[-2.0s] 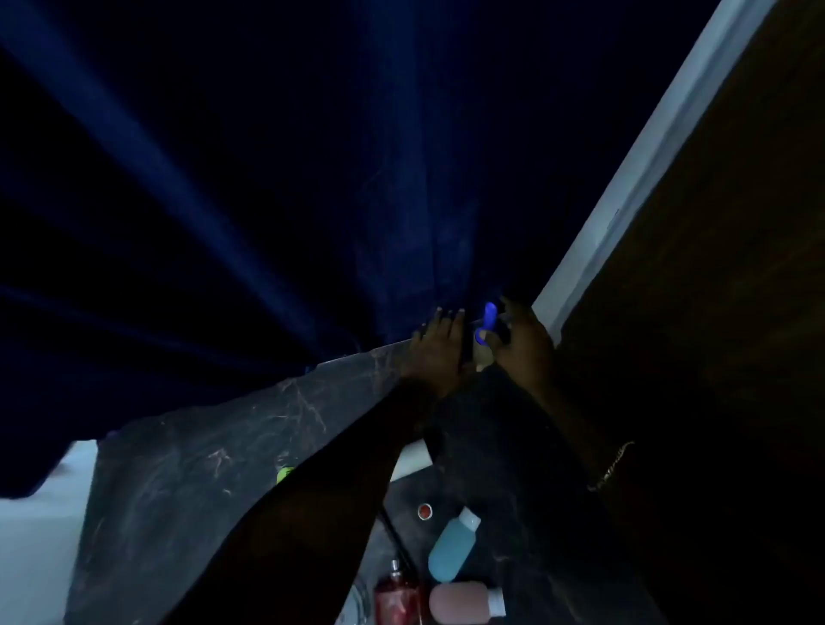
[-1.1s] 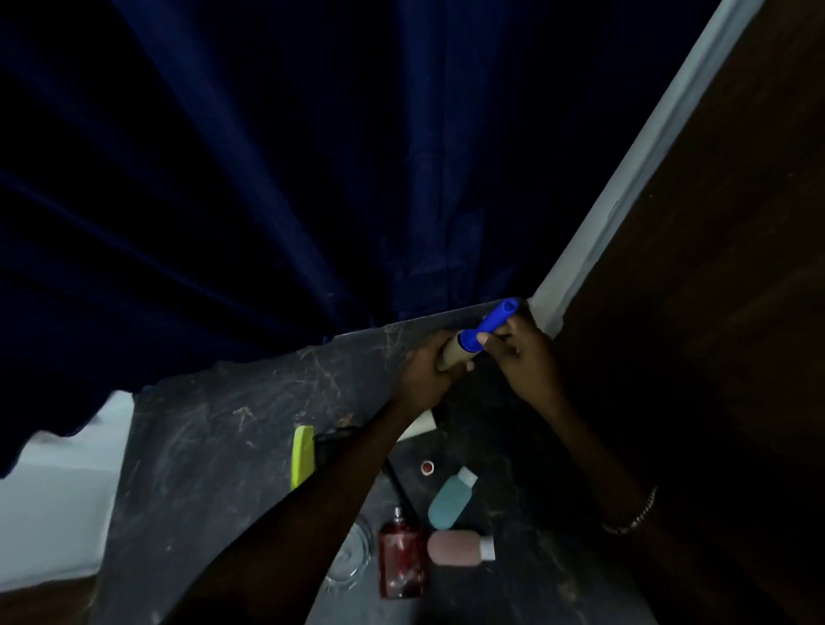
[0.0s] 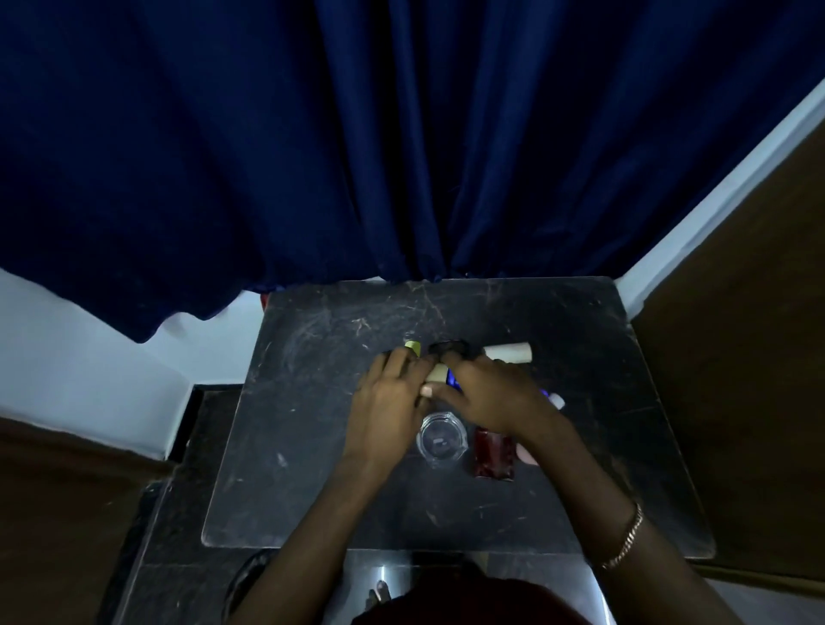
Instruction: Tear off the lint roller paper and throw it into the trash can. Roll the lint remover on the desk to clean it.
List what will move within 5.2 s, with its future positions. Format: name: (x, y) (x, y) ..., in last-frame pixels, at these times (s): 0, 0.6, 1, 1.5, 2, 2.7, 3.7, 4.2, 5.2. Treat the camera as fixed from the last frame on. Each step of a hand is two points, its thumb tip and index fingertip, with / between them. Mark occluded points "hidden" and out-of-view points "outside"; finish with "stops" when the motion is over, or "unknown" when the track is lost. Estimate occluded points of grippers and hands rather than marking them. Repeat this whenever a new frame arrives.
blue lint roller handle: (454, 380) (398, 406) (337, 475) (229, 586) outside (251, 594) (192, 614) (221, 541) (518, 371)
used brown cardboard roll: (434, 374) (291, 427) (235, 519) outside outside outside hidden hidden hidden
left hand: (424, 396)/(431, 358) (292, 452)/(285, 410) (252, 527)/(237, 506) outside outside outside outside (211, 587)/(164, 550) (481, 396)/(462, 344)
right hand: (425, 387)/(442, 365) (397, 415)/(416, 428) (319, 479)/(325, 481) (206, 597)/(216, 593) outside (254, 608)/(265, 597) outside (218, 568)/(226, 552) (512, 396)/(520, 381)

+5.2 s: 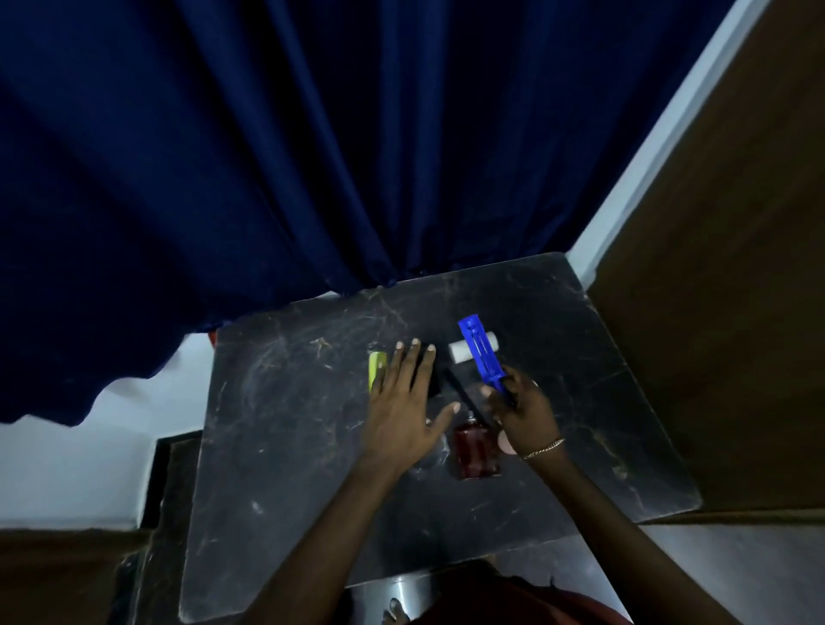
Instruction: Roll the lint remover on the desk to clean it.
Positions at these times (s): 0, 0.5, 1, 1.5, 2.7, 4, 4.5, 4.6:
blue lint roller handle: (487, 363) (549, 342) (560, 339) (541, 362) (508, 375) (498, 321) (538, 301) (561, 293)
white lint roller refill: (469, 348) (489, 340) (488, 340) (474, 346) (475, 350) (477, 308) (525, 282) (550, 273)
left hand: (454, 398)/(426, 347) (488, 353)/(480, 324) (488, 349)/(481, 331) (472, 363)/(473, 326) (462, 368)/(480, 328) (473, 319)/(440, 278) (474, 326)/(442, 285) (478, 325)/(447, 284)
right hand: (486, 391)/(491, 374) (547, 372)/(555, 362) (559, 363)/(565, 352) (555, 385)/(557, 359) (506, 378)/(508, 378) (508, 325)/(511, 318) (541, 310)/(548, 313) (563, 301)/(570, 306)

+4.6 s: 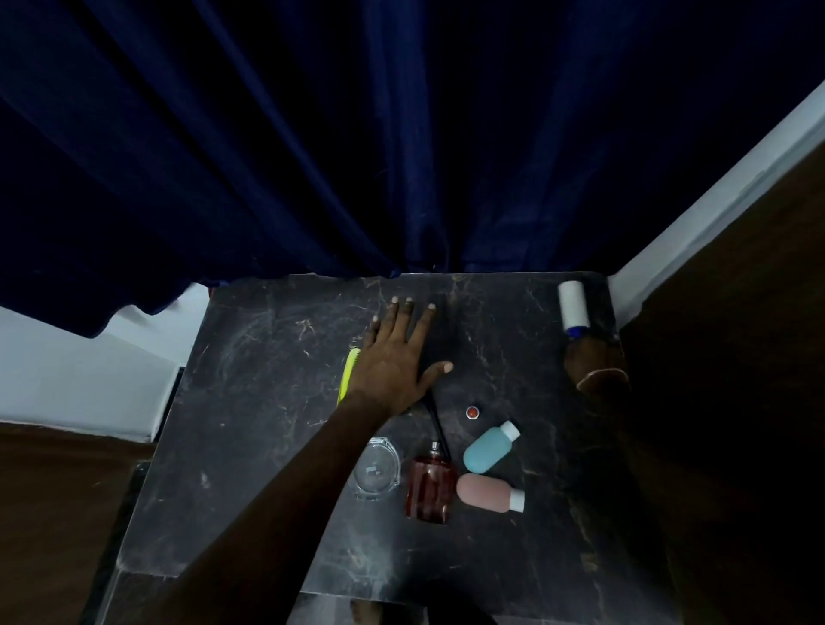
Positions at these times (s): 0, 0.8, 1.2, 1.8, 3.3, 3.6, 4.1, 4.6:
blue lint roller handle: (576, 332) (473, 361) (508, 341) (580, 333) (537, 331) (484, 349) (499, 341) (515, 332)
white lint roller refill: (572, 304) (452, 340) (496, 315) (583, 307) (528, 302) (466, 324) (486, 315) (507, 305)
left hand: (449, 361)/(425, 303) (443, 365)/(423, 311) (441, 370)/(421, 316) (445, 375)/(426, 320) (440, 374)/(421, 321) (442, 372)/(423, 319) (444, 368)/(425, 315) (419, 375)/(399, 322)
right hand: (575, 345)/(585, 350) (479, 367)/(486, 361) (510, 348)/(519, 352) (583, 347)/(587, 348) (539, 344)/(550, 344) (493, 364)/(502, 350) unknown

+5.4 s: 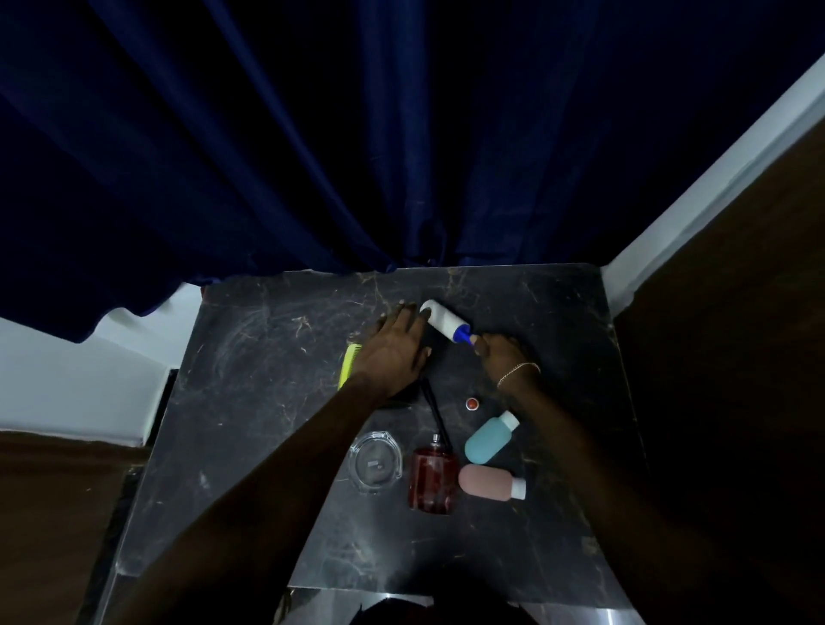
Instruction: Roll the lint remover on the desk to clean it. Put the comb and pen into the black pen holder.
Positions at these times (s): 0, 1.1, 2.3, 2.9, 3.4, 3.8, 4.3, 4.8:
blue lint roller handle: (463, 335) (557, 267) stops
white lint roller refill: (442, 320) (538, 289) stops
black mesh pen holder: hidden hidden hidden (394, 371) (394, 371) (387, 375) (364, 372) (278, 400)
left hand: (427, 348)/(422, 305) (541, 297)/(537, 272) (545, 297)/(523, 269) (500, 338)/(488, 295) (396, 377)/(381, 335) (378, 377)/(372, 385) (360, 389)/(353, 375) (273, 434)/(262, 401)
right hand: (479, 338)/(480, 349) (565, 261)/(570, 248) (552, 276)/(574, 243) (515, 324)/(543, 285) (427, 367)/(452, 327) (390, 377)/(408, 379) (370, 391)/(384, 369) (293, 421)/(300, 392)

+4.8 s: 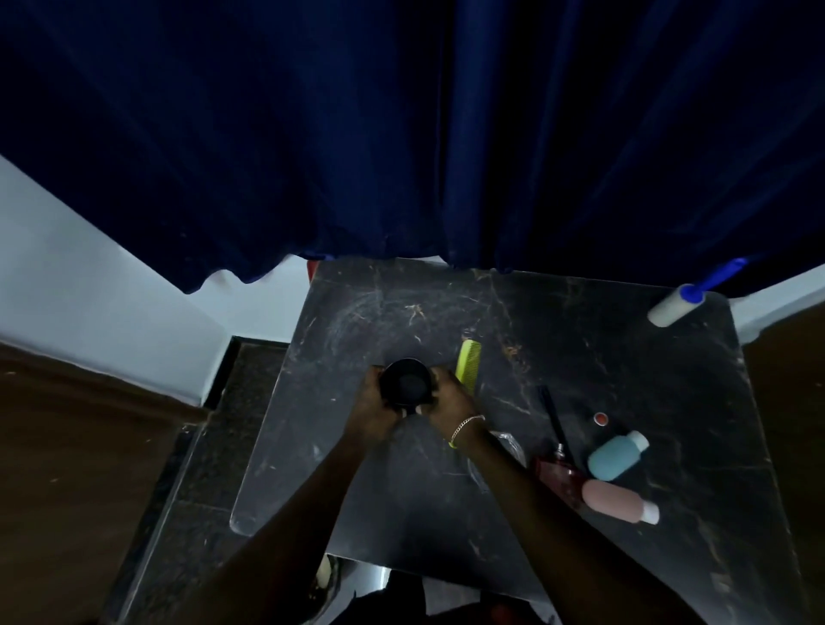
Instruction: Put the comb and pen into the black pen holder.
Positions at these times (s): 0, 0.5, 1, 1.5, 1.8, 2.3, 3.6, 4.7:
black mesh pen holder: (406, 385) (400, 385) (403, 385) (403, 385) (403, 385) (391, 374) (370, 357) (349, 298)
dark pen with blue cap: (556, 420) (556, 420) (549, 401) (543, 381) (519, 358) (443, 343) (360, 336) (351, 283)
left hand: (402, 419)/(388, 384) (403, 416)/(374, 364) (516, 410)/(492, 368) (526, 424)/(519, 405) (522, 395)/(536, 396) (445, 380)/(427, 359) (385, 379)/(353, 345) (345, 320)/(331, 284)
right hand: (425, 409)/(428, 381) (439, 404)/(445, 371) (543, 395)/(549, 393) (541, 385)/(547, 377) (520, 359)/(527, 334) (441, 342)/(442, 328) (372, 352)/(374, 332) (355, 325)/(357, 288)

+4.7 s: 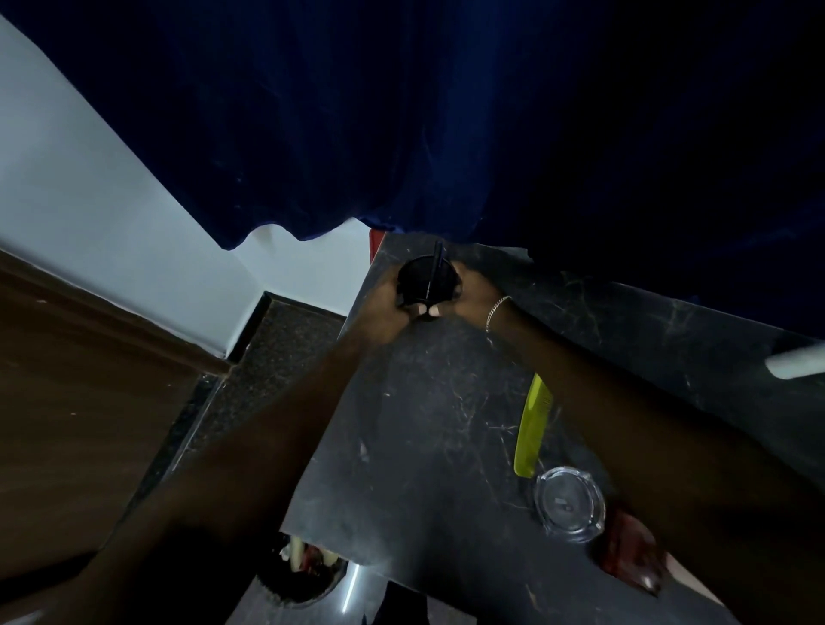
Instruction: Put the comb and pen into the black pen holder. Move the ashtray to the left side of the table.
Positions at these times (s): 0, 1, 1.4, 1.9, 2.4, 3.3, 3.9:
black mesh pen holder: (427, 283) (427, 266) stops
dark pen with blue cap: (434, 268) (432, 248) stops
clear glass ashtray: (570, 504) (570, 504) (570, 504) (570, 504) (562, 497) (474, 467) (399, 356)
left hand: (424, 311)/(413, 266) (421, 290)/(402, 251) (429, 370)/(408, 324) (517, 494)/(513, 428) (556, 513)/(542, 509) (451, 480)/(451, 493) (377, 360)/(373, 369)
right hand: (433, 318)/(439, 274) (441, 294)/(458, 244) (467, 365)/(493, 314) (538, 491)/(572, 440) (603, 514)/(602, 493) (510, 470)/(499, 458) (427, 361)/(425, 356)

